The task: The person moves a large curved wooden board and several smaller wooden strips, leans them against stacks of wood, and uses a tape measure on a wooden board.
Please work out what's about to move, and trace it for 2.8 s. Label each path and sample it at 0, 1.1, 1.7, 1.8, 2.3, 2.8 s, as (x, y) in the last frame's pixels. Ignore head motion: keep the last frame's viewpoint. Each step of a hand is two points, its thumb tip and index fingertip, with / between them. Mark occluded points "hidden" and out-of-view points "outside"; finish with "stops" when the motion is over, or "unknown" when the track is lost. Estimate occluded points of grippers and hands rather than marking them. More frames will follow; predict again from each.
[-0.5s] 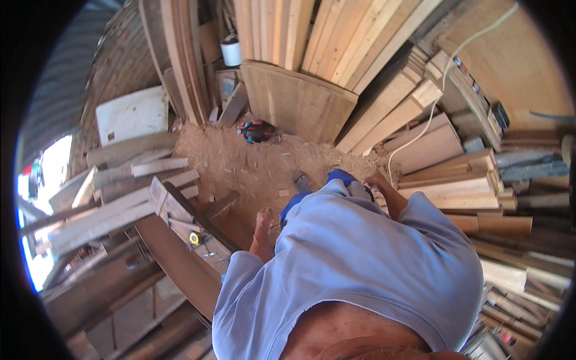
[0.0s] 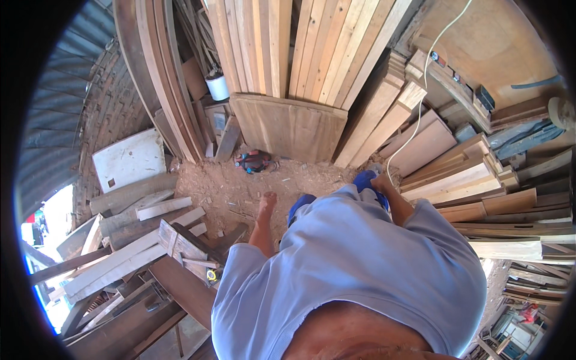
left hand: (276, 195)/(277, 197) (348, 137)/(337, 128) (398, 5)/outside (399, 9)/outside (412, 9)/outside (409, 9)/outside
right hand: (371, 184)/(375, 185) (398, 145)/(398, 150) (371, 37)/(369, 36) (367, 23)/(366, 25) (350, 13)/(349, 12) (363, 7)/(363, 4)

